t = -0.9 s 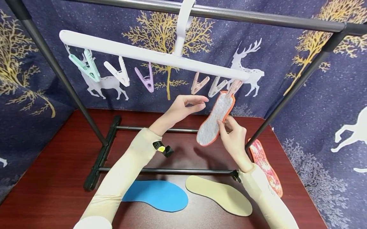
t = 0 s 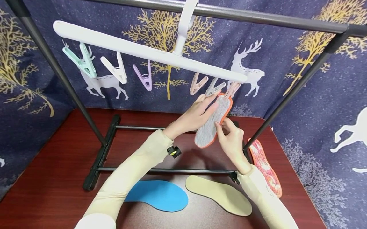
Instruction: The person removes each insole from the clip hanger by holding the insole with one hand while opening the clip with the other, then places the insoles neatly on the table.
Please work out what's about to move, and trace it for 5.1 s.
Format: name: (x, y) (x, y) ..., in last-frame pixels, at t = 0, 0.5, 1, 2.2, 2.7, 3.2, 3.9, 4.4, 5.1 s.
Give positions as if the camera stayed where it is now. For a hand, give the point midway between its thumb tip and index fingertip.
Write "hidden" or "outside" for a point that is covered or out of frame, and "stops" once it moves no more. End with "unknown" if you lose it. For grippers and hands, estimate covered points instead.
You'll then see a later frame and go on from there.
gray insole with orange edge: (214, 121) (213, 123) (210, 125) (209, 127) (208, 128) (206, 129) stops
white clip hanger: (175, 60) (175, 60) (172, 59) (165, 57) (164, 58) (163, 58) (164, 58) (166, 58) (167, 57)
left hand: (219, 97) (227, 93) (229, 87) (230, 92) (228, 93) (226, 93) stops
right hand: (216, 121) (215, 122) (212, 126) (213, 129) (212, 130) stops

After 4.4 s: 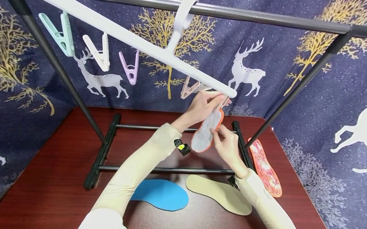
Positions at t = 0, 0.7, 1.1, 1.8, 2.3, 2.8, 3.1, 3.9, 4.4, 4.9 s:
gray insole with orange edge: (207, 130) (206, 130) (205, 131) (204, 132) (204, 131) (203, 134) (204, 134) (209, 136) (213, 137) (217, 138)
right hand: (211, 130) (211, 132) (209, 132) (208, 132) (208, 132) (207, 134) (207, 133) (212, 134) (217, 134) (222, 133)

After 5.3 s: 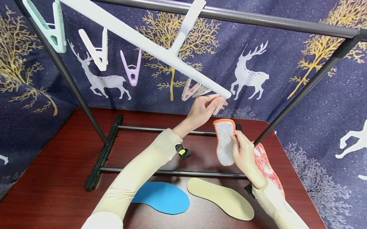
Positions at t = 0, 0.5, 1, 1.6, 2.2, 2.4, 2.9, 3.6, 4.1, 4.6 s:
gray insole with orange edge: (225, 142) (230, 143) (238, 144) (248, 146) (254, 153) (256, 155) (263, 156) (274, 156) (280, 155) (281, 154)
right hand: (230, 135) (236, 136) (245, 138) (253, 139) (255, 144) (257, 143) (265, 144) (277, 145) (282, 144) (285, 146)

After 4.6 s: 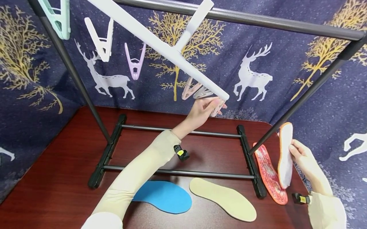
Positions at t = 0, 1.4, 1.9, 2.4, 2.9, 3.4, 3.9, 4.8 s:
gray insole with orange edge: (286, 155) hidden hidden (285, 168) (288, 172) stops
left hand: (222, 100) (221, 100) (221, 99) (222, 100) (225, 100) (226, 100) (226, 101) (230, 103)

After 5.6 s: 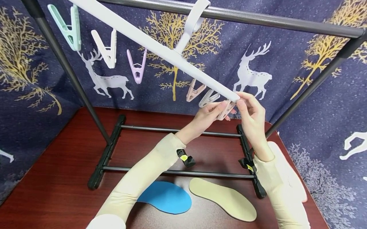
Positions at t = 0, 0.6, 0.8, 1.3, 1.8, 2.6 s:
white clip hanger: (175, 59) (181, 60) (183, 60) (191, 63) (197, 64) (198, 65)
left hand: (230, 104) (220, 118) (209, 121) (126, 60) (100, 40) unknown
right hand: (237, 96) (248, 91) (251, 89) (268, 81) (278, 74) unknown

